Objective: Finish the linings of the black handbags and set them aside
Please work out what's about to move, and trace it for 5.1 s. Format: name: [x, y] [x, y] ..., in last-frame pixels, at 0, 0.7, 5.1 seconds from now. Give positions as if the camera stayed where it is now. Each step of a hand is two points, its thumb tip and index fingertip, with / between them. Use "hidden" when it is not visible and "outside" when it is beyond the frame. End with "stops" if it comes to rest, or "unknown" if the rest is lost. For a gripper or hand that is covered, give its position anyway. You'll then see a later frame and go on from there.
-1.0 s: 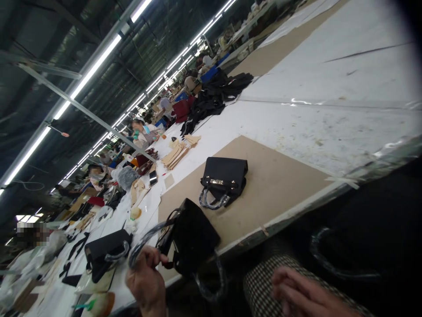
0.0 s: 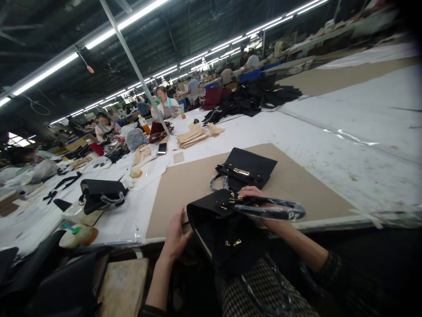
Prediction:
black handbag with open lining: [226, 231] [233, 219] outside
tan cardboard piece: [200, 240] [163, 206] [162, 213]
left hand: [190, 228]/[183, 208] [142, 216]/[146, 204] unknown
right hand: [248, 205]/[242, 197] [245, 193]/[244, 188] outside

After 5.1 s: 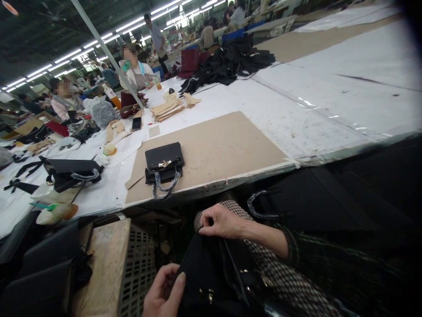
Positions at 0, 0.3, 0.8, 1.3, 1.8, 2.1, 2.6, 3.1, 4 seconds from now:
black handbag with open lining: [214, 277] [215, 278] [218, 277] [218, 283] [213, 287] [219, 284] [223, 268] [243, 272] [245, 268]
right hand: [203, 231]/[208, 230] [203, 230]/[208, 230] [205, 233]/[208, 233] [206, 240]/[206, 229] [200, 244]/[196, 241] [200, 245]/[198, 239] [264, 315]/[245, 242] [288, 258]/[267, 246] [263, 249]/[253, 245]

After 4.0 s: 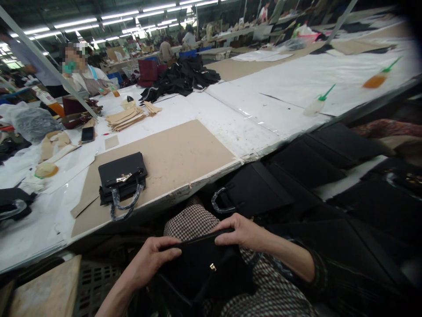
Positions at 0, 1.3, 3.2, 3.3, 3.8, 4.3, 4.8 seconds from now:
black handbag with open lining: [206, 268] [210, 266] [202, 290] [200, 290] [204, 278] [204, 256] [184, 269]
left hand: [182, 253]/[186, 247] [179, 253]/[181, 244] [178, 272]/[180, 256] [177, 264]/[173, 272] [170, 249]/[170, 266] [169, 270]/[157, 247] outside/[158, 281]
right hand: [218, 244]/[212, 242] [198, 236]/[206, 237] [190, 236]/[193, 232] [191, 237]/[192, 231] unknown

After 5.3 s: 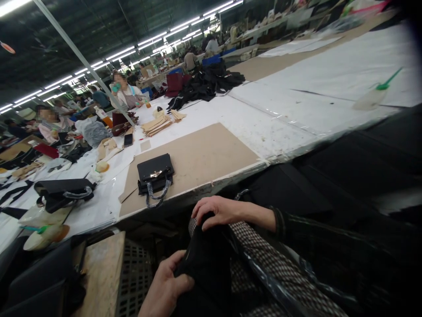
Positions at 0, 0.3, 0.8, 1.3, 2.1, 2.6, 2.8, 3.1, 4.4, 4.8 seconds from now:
left hand: [192, 284]/[199, 257] [189, 282]/[193, 258] [190, 270]/[188, 260] [189, 269]/[185, 258] [181, 268]/[185, 265] [176, 268]/[182, 262] [177, 270]/[180, 262] [178, 272]/[178, 261] [197, 232]/[199, 231] [194, 241]/[197, 233]

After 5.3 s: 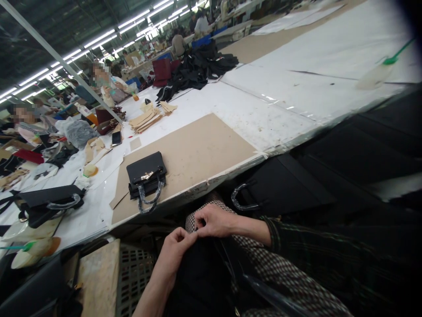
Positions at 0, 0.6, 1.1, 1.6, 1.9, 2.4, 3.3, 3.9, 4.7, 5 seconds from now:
black handbag with open lining: [206, 278] [203, 277] [213, 264] [220, 267] [225, 267] [226, 272] [229, 272] [229, 273] [232, 273] [231, 278]
left hand: [197, 234]/[189, 242] [199, 240]/[195, 236] [182, 270]/[193, 259] [197, 247]/[198, 242] [200, 246]/[195, 254] [200, 242]/[194, 248] [203, 245]/[192, 254] [203, 242]/[195, 253] [208, 244]/[204, 241] [208, 249]/[203, 245]
right hand: [199, 233]/[202, 231] [204, 248]/[194, 212] [265, 248]/[232, 212] [234, 230]/[228, 232] [234, 235]/[236, 243] [235, 240]/[239, 251] [241, 237]/[238, 246] [240, 236]/[239, 245] [240, 245]/[247, 253] [214, 252]/[221, 252]

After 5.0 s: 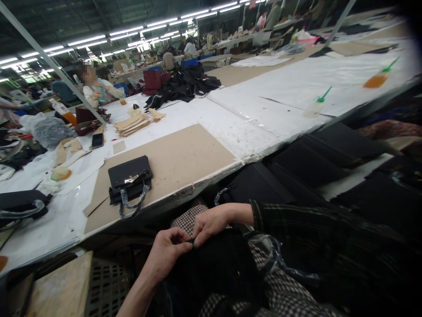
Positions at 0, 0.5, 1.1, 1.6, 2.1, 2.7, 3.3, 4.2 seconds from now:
black handbag with open lining: [214, 271] [212, 259] [219, 253] [219, 259] [211, 265] [212, 258] [217, 256] [222, 261]
left hand: [193, 246]/[189, 244] [183, 257]/[186, 246] [197, 231]/[196, 242] [192, 236]/[194, 245] [184, 270]/[192, 252] [193, 273]/[198, 266] [192, 256]/[185, 274] [181, 267]/[178, 281]
right hand: [199, 248]/[206, 248] [212, 226]/[217, 229] [198, 236]/[195, 236] [200, 235]/[200, 239] [204, 230]/[203, 236] [198, 248]/[194, 249] [199, 247]/[203, 250] [251, 227]/[259, 236]

